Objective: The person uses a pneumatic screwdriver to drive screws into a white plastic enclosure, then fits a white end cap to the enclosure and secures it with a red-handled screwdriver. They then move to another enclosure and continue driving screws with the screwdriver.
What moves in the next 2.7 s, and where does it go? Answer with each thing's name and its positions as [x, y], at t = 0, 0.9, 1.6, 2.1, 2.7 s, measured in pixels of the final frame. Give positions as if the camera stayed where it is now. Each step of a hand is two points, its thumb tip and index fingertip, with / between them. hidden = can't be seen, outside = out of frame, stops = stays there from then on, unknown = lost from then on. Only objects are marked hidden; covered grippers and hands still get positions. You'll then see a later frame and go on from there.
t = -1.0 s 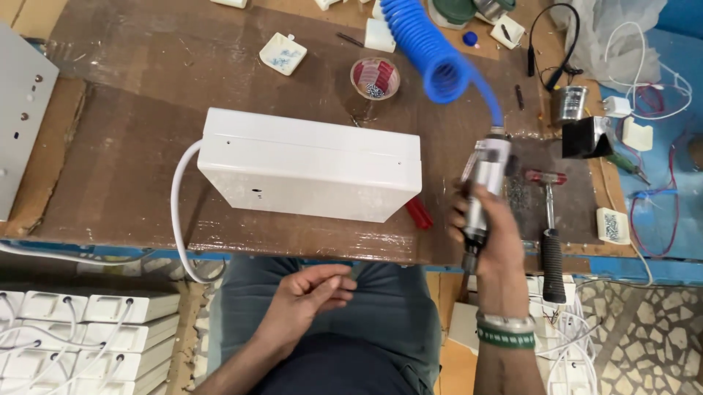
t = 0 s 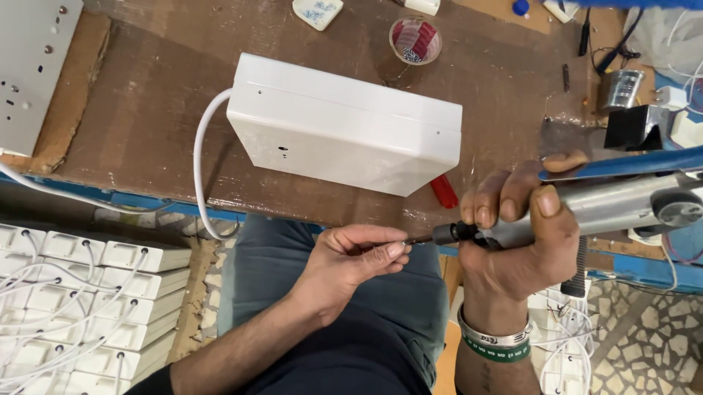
silver pneumatic screwdriver with blue hose: [588, 208] [652, 107] [604, 22] [603, 30] [603, 48]
small metal screw: [406, 241] [457, 159] [438, 130] hidden hidden
left hand: [391, 248]/[401, 235] [400, 230]/[393, 201] [442, 181]/[388, 120] stops
right hand: [542, 196]/[547, 181] [610, 82]/[636, 47] [512, 40]/[536, 13] [502, 56]/[523, 31] [493, 72]/[513, 53]

